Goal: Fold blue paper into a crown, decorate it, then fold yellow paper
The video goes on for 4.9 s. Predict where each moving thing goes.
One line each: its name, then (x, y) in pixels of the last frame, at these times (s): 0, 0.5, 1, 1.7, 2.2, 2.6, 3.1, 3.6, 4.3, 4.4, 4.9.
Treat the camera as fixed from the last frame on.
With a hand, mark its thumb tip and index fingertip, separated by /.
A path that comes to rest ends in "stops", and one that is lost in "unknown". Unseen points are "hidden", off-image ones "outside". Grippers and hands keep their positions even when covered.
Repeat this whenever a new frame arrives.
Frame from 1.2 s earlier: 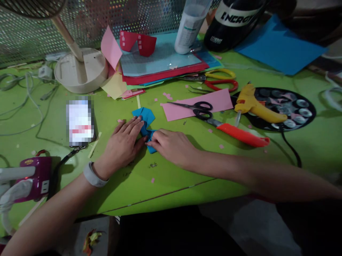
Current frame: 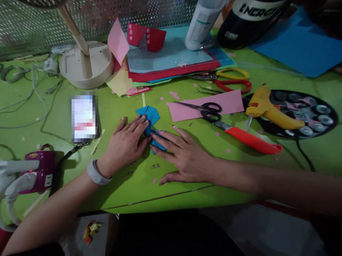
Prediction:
blue paper glasses cutout: (151, 128) (151, 126) (151, 130) (151, 127) (151, 129) (152, 129) (152, 132) (152, 132) (149, 137) (148, 135) (147, 129)
left hand: (149, 138)/(150, 124) (145, 138)/(148, 122) (149, 137)/(149, 122) (153, 152)/(154, 134) (165, 174)/(154, 146) (165, 177)/(154, 147) (155, 172)/(148, 146) (146, 152)/(152, 149) (114, 151)/(128, 143) (115, 150)/(126, 142) (122, 151)/(121, 142)
right hand: (160, 183)/(152, 149) (164, 188)/(151, 148) (171, 183)/(161, 148) (166, 181)/(156, 149) (167, 182)/(157, 149) (170, 182)/(161, 149) (171, 173)/(162, 151) (162, 118)/(152, 107) (163, 133)/(162, 107) (162, 139)/(163, 110) (173, 131)/(170, 127)

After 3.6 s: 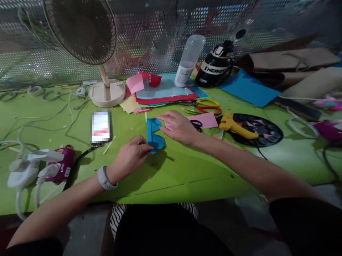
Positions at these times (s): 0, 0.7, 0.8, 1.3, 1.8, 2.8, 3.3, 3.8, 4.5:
blue paper glasses cutout: (154, 136) (152, 139) (151, 138) (151, 134) (148, 136) (145, 161) (144, 125) (138, 128) (141, 128)
left hand: (149, 151)/(154, 150) (126, 148)/(136, 144) (126, 148)/(134, 143) (131, 148)/(131, 142) (129, 145)/(125, 144) (142, 133)/(147, 126) (130, 132)/(130, 128) (126, 128)/(126, 126) (129, 130)/(129, 124)
right hand: (161, 126)/(154, 119) (161, 136)/(161, 120) (161, 140)/(162, 122) (169, 137)/(167, 135) (171, 140)/(164, 135) (153, 147)/(160, 150) (155, 129)/(158, 132) (159, 135)/(156, 134) (201, 99)/(197, 98)

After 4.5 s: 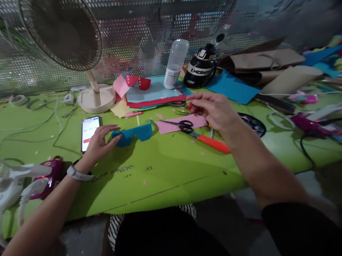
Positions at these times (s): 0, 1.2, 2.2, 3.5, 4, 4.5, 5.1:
blue paper glasses cutout: (133, 134) (133, 134) (133, 136) (134, 136) (139, 138) stops
yellow hot glue gun: (221, 126) (221, 126) (221, 126) (219, 124) (205, 116) (138, 156) (137, 159)
metal tweezers: (183, 112) (183, 112) (160, 152) (167, 155) (167, 155) hidden hidden
left hand: (121, 137)/(120, 130) (117, 134)/(118, 129) (116, 135)/(117, 130) (121, 146)/(119, 140) (127, 151)/(125, 144) (128, 150)/(124, 150) (129, 152)/(125, 152)
right hand: (189, 102)/(185, 101) (188, 111)/(186, 113) (158, 156)/(164, 152) (222, 132)/(221, 127) (204, 128)/(206, 117) (144, 157)/(151, 153) (141, 162)/(152, 157)

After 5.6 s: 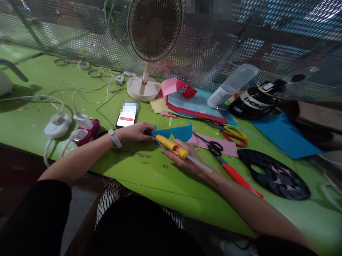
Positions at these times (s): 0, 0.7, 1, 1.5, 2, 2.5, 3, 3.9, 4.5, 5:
yellow hot glue gun: (172, 146) (171, 146) (171, 146) (171, 147) (171, 146) (170, 146) (170, 147) (228, 140) (265, 160) (267, 166)
left hand: (156, 141)/(151, 139) (156, 141)/(151, 139) (156, 141)/(152, 140) (156, 141)/(152, 140) (156, 142)/(152, 140) (155, 142)/(151, 140) (156, 141)/(152, 140) (153, 137)/(153, 132) (152, 134)/(152, 130) (152, 133)/(152, 129)
right hand: (164, 153)/(175, 154) (164, 153)/(174, 154) (164, 153)/(174, 154) (163, 153)/(174, 154) (164, 153)/(174, 154) (163, 153)/(174, 154) (163, 153)/(174, 155) (217, 145)/(229, 144) (253, 162)/(266, 163) (191, 167)/(199, 165)

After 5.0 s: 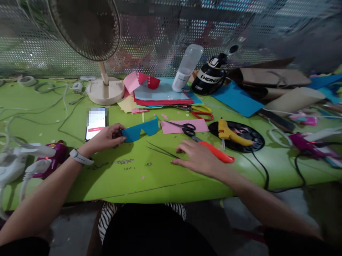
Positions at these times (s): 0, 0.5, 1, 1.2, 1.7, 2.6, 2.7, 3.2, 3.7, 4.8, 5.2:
blue paper glasses cutout: (141, 129) (140, 129) (138, 126) (136, 126) (135, 125) (136, 125) (136, 125) (137, 128) stops
metal tweezers: (166, 152) (171, 137) (167, 128) (170, 127) (171, 110) (171, 113) (171, 113) (160, 125) (149, 139) (152, 127) (152, 127)
tiny pink paper decoration: hidden hidden hidden hidden hidden hidden hidden (133, 125) (120, 139) (125, 136) (125, 136)
left hand: (126, 139)/(126, 135) (125, 138)/(124, 134) (124, 136)/(122, 133) (122, 135)/(121, 132) (122, 134)/(120, 131) (123, 134)/(121, 131) (123, 134)/(121, 131) (125, 138)/(124, 135) (128, 142)/(127, 139) stops
right hand: (172, 159)/(179, 154) (181, 140)/(177, 138) (163, 124)/(163, 127) (159, 126)/(164, 132) (162, 108)/(164, 112) (162, 111)/(162, 114) (162, 111)/(163, 114) (151, 126)/(148, 126) (140, 142)/(134, 142) (146, 123)/(147, 128) (146, 123)/(147, 127)

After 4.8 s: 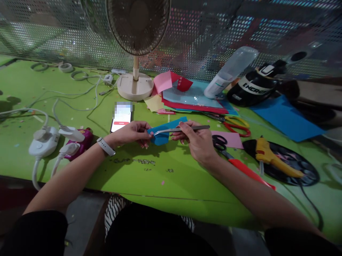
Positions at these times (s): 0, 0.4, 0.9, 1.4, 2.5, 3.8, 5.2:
metal tweezers: (182, 129) (182, 129) (182, 129) (181, 129) (182, 129) (194, 151) (193, 158)
right hand: (179, 124)/(178, 129) (179, 124)/(177, 128) (179, 123)/(177, 129) (179, 124)/(177, 128) (179, 125)/(177, 127) (190, 155)/(185, 152) unknown

